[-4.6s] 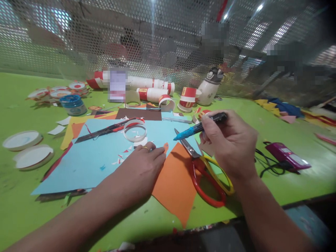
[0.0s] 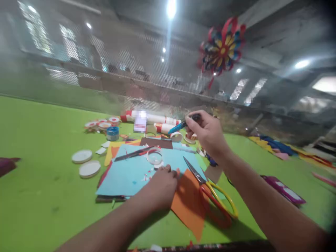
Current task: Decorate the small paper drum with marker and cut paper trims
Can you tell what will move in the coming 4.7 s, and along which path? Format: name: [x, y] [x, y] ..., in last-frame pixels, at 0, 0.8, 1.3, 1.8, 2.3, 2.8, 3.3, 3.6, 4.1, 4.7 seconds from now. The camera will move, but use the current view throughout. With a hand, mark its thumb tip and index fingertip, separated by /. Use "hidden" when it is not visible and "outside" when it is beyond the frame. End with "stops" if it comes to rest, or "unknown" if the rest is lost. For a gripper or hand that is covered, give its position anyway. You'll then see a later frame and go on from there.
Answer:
blue marker with black end: [184, 124] [116, 125] [118, 125] stops
right hand: [184, 117]/[187, 119] [113, 120]/[116, 119] [165, 139]/[165, 139] [187, 158]/[178, 153] [182, 163]/[171, 156] [182, 162]/[172, 156] [180, 162]/[172, 159] stops

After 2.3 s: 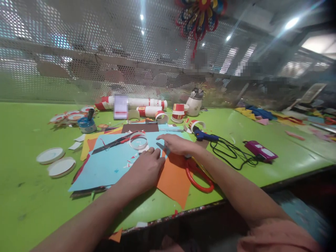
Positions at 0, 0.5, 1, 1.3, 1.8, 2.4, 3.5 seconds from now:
orange paper strip cutout: [163, 154] [163, 154] [163, 154] [163, 154] [163, 154] [164, 153] [154, 150]
left hand: [163, 163]/[160, 168] [164, 163]/[160, 169] [163, 163]/[159, 169] [164, 163]/[159, 168] [163, 163]/[159, 168] [161, 158]/[161, 164] [157, 143]/[154, 145]
right hand: [168, 145]/[156, 140] [167, 144]/[157, 140] [165, 145]/[157, 142] [164, 145]/[157, 143] [164, 146]/[158, 143] [165, 144]/[159, 142] [156, 150]/[159, 152]

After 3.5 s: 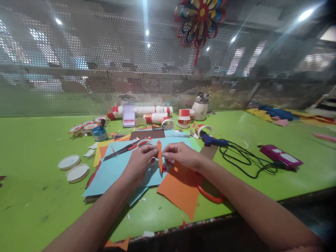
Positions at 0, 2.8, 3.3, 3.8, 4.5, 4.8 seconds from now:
orange paper strip cutout: [160, 157] [169, 150] [168, 152] [170, 151] [169, 152] [165, 153]
small white paper piece: [94, 146] hidden hidden hidden [158, 150] [158, 150]
left hand: [162, 149]/[160, 152] [99, 146]/[97, 142] [98, 147]/[98, 141] [98, 139]/[96, 134] [163, 154]/[160, 157] [162, 154]/[157, 160]
right hand: [161, 156]/[165, 159] [168, 152]/[173, 154] [169, 153]/[173, 154] [169, 151]/[173, 153] [167, 154]/[171, 154] [164, 155]/[168, 157]

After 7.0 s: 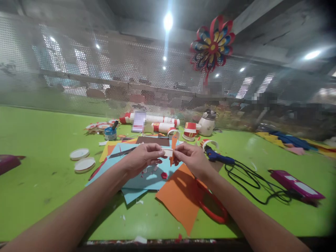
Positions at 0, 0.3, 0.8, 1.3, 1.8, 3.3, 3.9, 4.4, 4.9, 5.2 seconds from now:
orange paper strip cutout: [173, 150] [170, 151] [167, 155] [165, 153] [162, 150] [162, 153] stops
blue hot glue gun: [219, 158] [219, 158] [219, 158] [219, 158] [219, 158] [219, 158] [219, 158] [212, 154] stops
left hand: [168, 153]/[163, 155] [169, 154]/[166, 157] [172, 155]/[170, 159] [172, 153]/[171, 158] [169, 151]/[167, 155] [172, 155]/[172, 156] [167, 149]/[170, 155] [162, 144]/[166, 148] [162, 145]/[166, 150] [163, 146]/[166, 151]
right hand: [173, 152]/[174, 155] [170, 157]/[170, 159] [167, 159]/[168, 163] [165, 162]/[167, 168] [170, 160]/[168, 159] [172, 158]/[170, 163] [177, 149]/[176, 152] [213, 150]/[213, 146] [214, 157]/[214, 153] [213, 157]/[213, 153]

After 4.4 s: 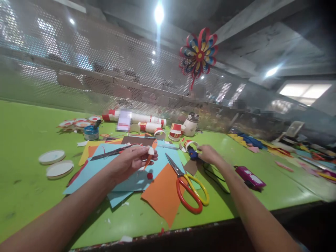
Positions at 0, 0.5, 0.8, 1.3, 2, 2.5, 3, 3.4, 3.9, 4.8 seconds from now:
small white paper piece: [151, 150] [150, 151] [151, 153] [153, 152] [153, 157] [147, 150] [144, 154] stops
blue hot glue gun: [193, 154] [193, 153] [194, 152] [192, 152] [208, 157] [197, 146] [185, 155] stops
left hand: [149, 148]/[153, 152] [149, 149]/[152, 153] [150, 149]/[153, 154] [153, 150]/[156, 156] [155, 154]/[157, 159] [145, 149]/[154, 153] [141, 153]/[152, 155] [144, 157]/[153, 161] stops
right hand: [194, 150]/[194, 147] [194, 156]/[195, 152] [193, 156]/[194, 153] [190, 158]/[192, 155] [211, 165]/[207, 159] [203, 159]/[189, 153] [193, 165]/[179, 165] [188, 164]/[177, 168] [187, 164]/[178, 171] [187, 164]/[183, 174]

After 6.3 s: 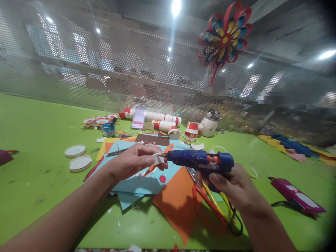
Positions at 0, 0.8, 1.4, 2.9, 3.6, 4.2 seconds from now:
orange paper strip cutout: [159, 160] [157, 157] [162, 154] [162, 147] [168, 158] [168, 171]
small white paper piece: [158, 158] [157, 154] [160, 155] [158, 151] [165, 160] [161, 173]
blue hot glue gun: [202, 161] [202, 164] [236, 140] [228, 169] stops
left hand: [155, 161]/[164, 165] [152, 156]/[163, 155] [160, 159]/[164, 159] [157, 156]/[167, 153] [165, 164]/[176, 163] [156, 175]/[172, 180]
right hand: [208, 176]/[205, 188] [210, 178]/[205, 187] [228, 153]/[229, 145] [176, 162]/[174, 162] [176, 152]/[174, 154] [175, 172]/[172, 170]

